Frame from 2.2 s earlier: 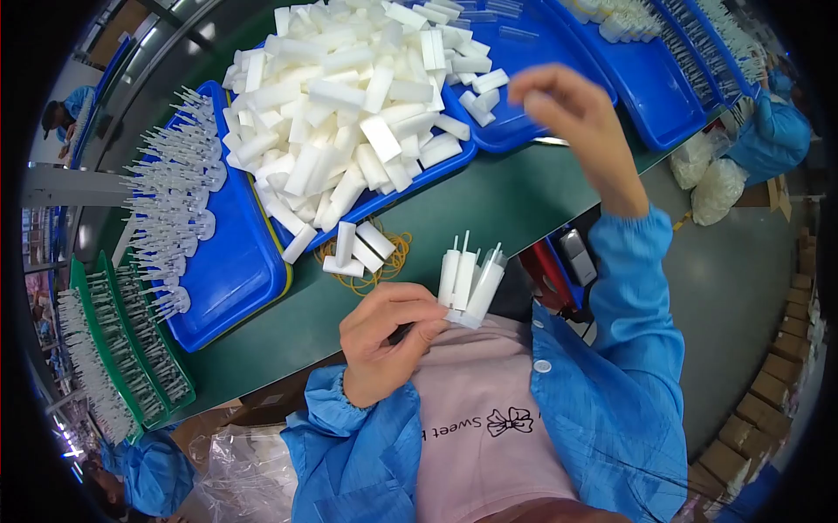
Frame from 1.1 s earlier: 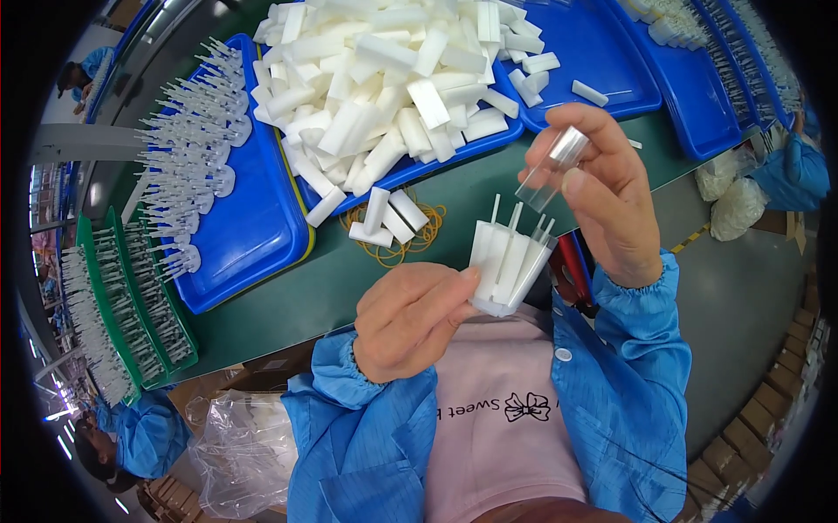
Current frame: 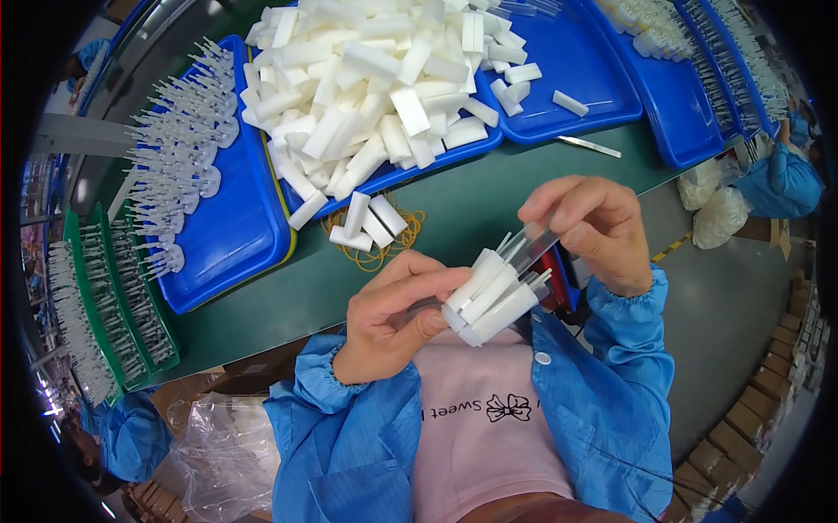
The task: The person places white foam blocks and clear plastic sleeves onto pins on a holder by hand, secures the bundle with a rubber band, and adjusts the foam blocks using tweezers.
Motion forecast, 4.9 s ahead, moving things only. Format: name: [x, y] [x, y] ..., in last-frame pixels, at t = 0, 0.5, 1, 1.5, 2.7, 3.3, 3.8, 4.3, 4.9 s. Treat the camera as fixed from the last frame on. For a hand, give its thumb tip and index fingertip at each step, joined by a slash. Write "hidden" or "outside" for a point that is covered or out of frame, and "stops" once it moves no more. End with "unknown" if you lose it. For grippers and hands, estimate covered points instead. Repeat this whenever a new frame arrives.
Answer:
pin holder with white foam blocks: [492, 295] [488, 296] [491, 287] [488, 278] [462, 241] [441, 250] [447, 288] [473, 282] [499, 282]
clear plastic sleeve: [534, 245] [536, 244] [523, 245] [503, 279] hidden hidden hidden hidden hidden
clear plastic sleeve: hidden hidden hidden hidden hidden hidden [558, 15] [565, 142] [543, 203]
bunch of clear plastic sleeves: [541, 1] [541, 1] [541, 1] [541, 1] [541, 1] outside [621, 85] stops
left hand: [453, 329]/[463, 273] [448, 327]/[456, 271] [458, 316]/[469, 267] [456, 309]/[467, 290] [426, 269]/[418, 252] [411, 279]/[399, 261] [414, 312]/[402, 295] [440, 309]/[429, 294] [466, 318]/[461, 297]
right hand: [578, 243]/[559, 213] [568, 251]/[546, 189] [553, 241]/[527, 192] [518, 269]/[519, 249] [568, 53]/[555, 34] outside [562, 9]/outside [609, 138]/[573, 102] [577, 205]/[541, 125]

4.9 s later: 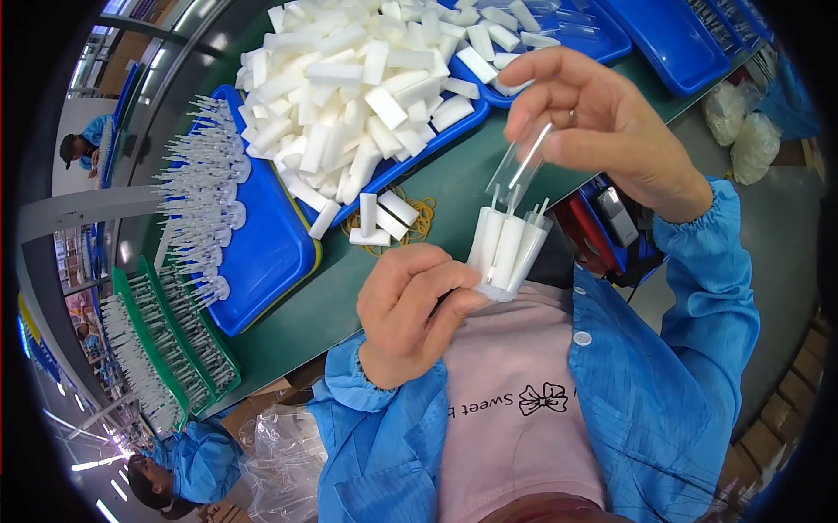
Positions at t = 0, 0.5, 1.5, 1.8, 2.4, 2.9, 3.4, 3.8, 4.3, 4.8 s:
pin holder with white foam blocks: [505, 251] [505, 247] [517, 252] [517, 253] [516, 264] [507, 250] [477, 228] [474, 222] [488, 233] [494, 243]
clear plastic sleeve: [520, 160] [537, 156] [526, 200] [535, 214] [525, 269] [527, 253] hidden hidden hidden hidden
clear plastic sleeve: hidden hidden hidden hidden hidden hidden hidden [572, 10] [516, 131] [501, 166]
left hand: [480, 293]/[466, 272] [481, 292]/[468, 269] [494, 295]/[482, 276] [495, 298]/[486, 278] [495, 306]/[478, 295] [490, 290]/[459, 243] [461, 269]/[442, 247] [458, 264]/[441, 242] [481, 284]/[458, 261] [490, 292]/[465, 275]
right hand: [552, 151]/[500, 83] [565, 142]/[521, 80] [555, 188]/[520, 167] [552, 188]/[536, 182] [546, 244]/[532, 229] [550, 222]/[540, 206] [561, 39]/[551, 25] [575, 25]/[573, 6] [541, 121]/[515, 91] [522, 153]/[494, 128]

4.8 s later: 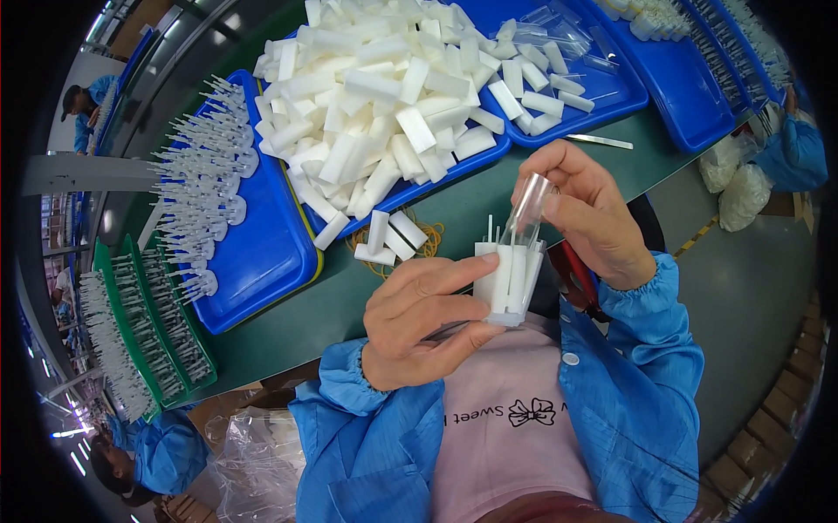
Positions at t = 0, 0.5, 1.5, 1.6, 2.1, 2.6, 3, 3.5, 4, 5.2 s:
pin holder with white foam blocks: [507, 280] [517, 294] [516, 267] [518, 269] [500, 264] [508, 265] [511, 268] [513, 271] [520, 283] [524, 291]
clear plastic sleeve: [526, 209] [534, 225] [526, 271] [528, 273] hidden hidden hidden hidden hidden hidden
clear plastic sleeve: hidden hidden hidden hidden [600, 59] [598, 128] [534, 190] [534, 213] [538, 225] [529, 294]
left hand: [496, 325]/[477, 308] [498, 338]/[482, 319] [492, 304]/[478, 281] [490, 303]/[475, 279] [484, 301]/[474, 282] [492, 310]/[482, 284] [495, 321]/[487, 297] [495, 322]/[492, 301] [498, 332]/[495, 313] [502, 340]/[479, 302]
right hand: [549, 201]/[523, 170] [559, 213]/[531, 183] [541, 258]/[543, 237] [542, 257]/[544, 236] [604, 62]/[602, 52] [615, 136]/[603, 98] [554, 188]/[531, 148] [550, 219]/[533, 173] [554, 232]/[540, 182] [548, 287]/[540, 259]

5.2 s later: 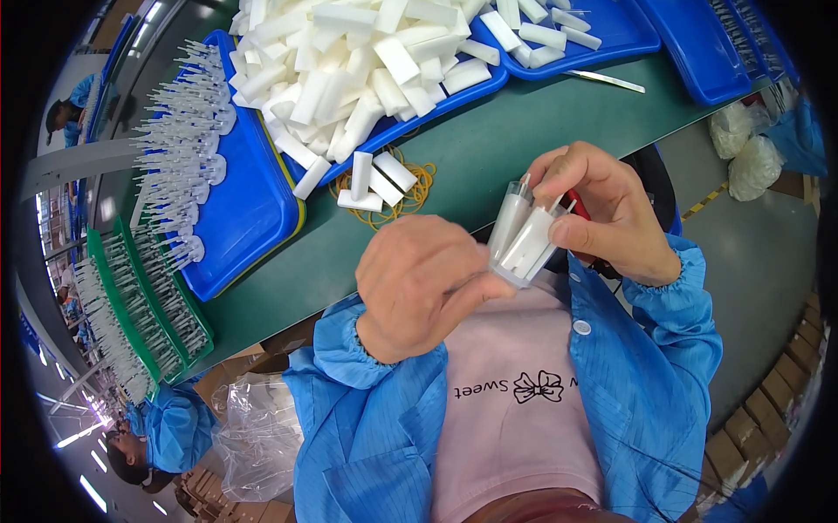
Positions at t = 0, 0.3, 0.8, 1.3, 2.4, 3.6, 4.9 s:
pin holder with white foam blocks: [525, 238] [493, 259] [313, 258] [345, 230] [390, 217] [398, 240] [425, 206]
yellow rubber band: hidden hidden hidden [451, 155] [466, 189] [465, 215] [448, 207]
left hand: [501, 295]/[472, 249] [527, 319]/[497, 169] [333, 272]/[328, 226] [403, 229]/[370, 201] [418, 273]/[453, 144] [429, 285]/[428, 186] [358, 193]/[451, 172]
right hand: [554, 234]/[544, 201] [509, 293]/[498, 254] [448, 168]/[442, 156] [476, 147]/[478, 144] [589, 69]/[491, 60] [543, 210]/[499, 130] [578, 120]/[585, 78]

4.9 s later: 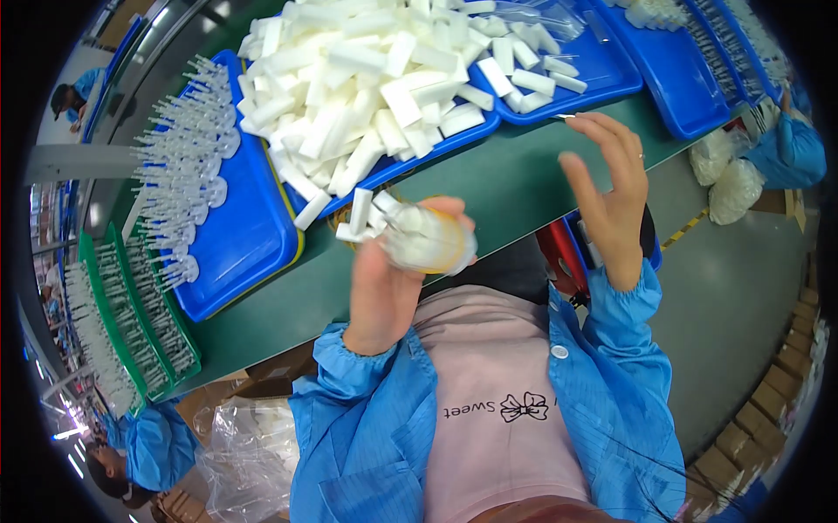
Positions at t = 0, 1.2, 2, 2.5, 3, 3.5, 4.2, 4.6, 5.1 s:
pin holder with white foam blocks: [427, 239] [470, 244] [477, 257] [472, 259] [472, 270] [472, 266] [480, 269] [477, 262] [478, 243]
yellow rubber band: [448, 241] [469, 248] [474, 262] [469, 263] [469, 277] [469, 271] [478, 272] [475, 265] [475, 244]
metal tweezers: [570, 116] [604, 179] [574, 176] [560, 163] [559, 175] [557, 172] [570, 174] [582, 193] [583, 179]
left hand: [366, 223]/[451, 208] [495, 266]/[469, 185] [498, 279]/[481, 206] [490, 276]/[486, 214] [483, 287]/[487, 220] [480, 282]/[488, 215] [483, 279]/[504, 222] [486, 279]/[498, 220] [504, 274]/[483, 191]
right hand: [567, 162]/[575, 124] [568, 195]/[563, 179] [535, 210]/[528, 198] [534, 196]/[527, 192] [516, 229]/[512, 219] [525, 219]/[516, 208] [529, 217]/[522, 210] [516, 233]/[514, 223] [538, 212]/[533, 200]

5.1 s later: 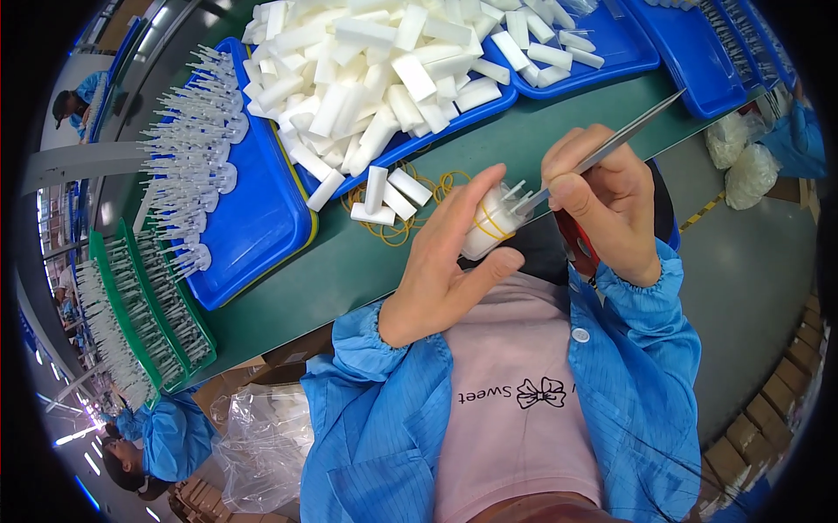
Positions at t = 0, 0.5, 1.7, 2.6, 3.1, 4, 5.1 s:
pin holder with white foam blocks: [494, 222] [489, 220] [495, 219] [504, 218] [463, 219] [496, 242] [485, 248]
yellow rubber band: [491, 224] [488, 222] [493, 225] [493, 229] [462, 223] [496, 242] [485, 248]
metal tweezers: [602, 152] [600, 154] [595, 160] [590, 149] [633, 121] [585, 133] [556, 142]
left hand: [522, 254]/[497, 168] [516, 252]/[487, 165] [501, 242]/[490, 174] [490, 239]/[491, 178] [457, 239]/[479, 172] [456, 188]/[528, 192] [450, 185]/[521, 211]
right hand: [556, 187]/[550, 175] [562, 188]/[555, 176] [538, 193]/[537, 181] [558, 169]/[552, 162] [599, 120]/[595, 109] [547, 164]/[537, 149] [542, 170]/[530, 165]

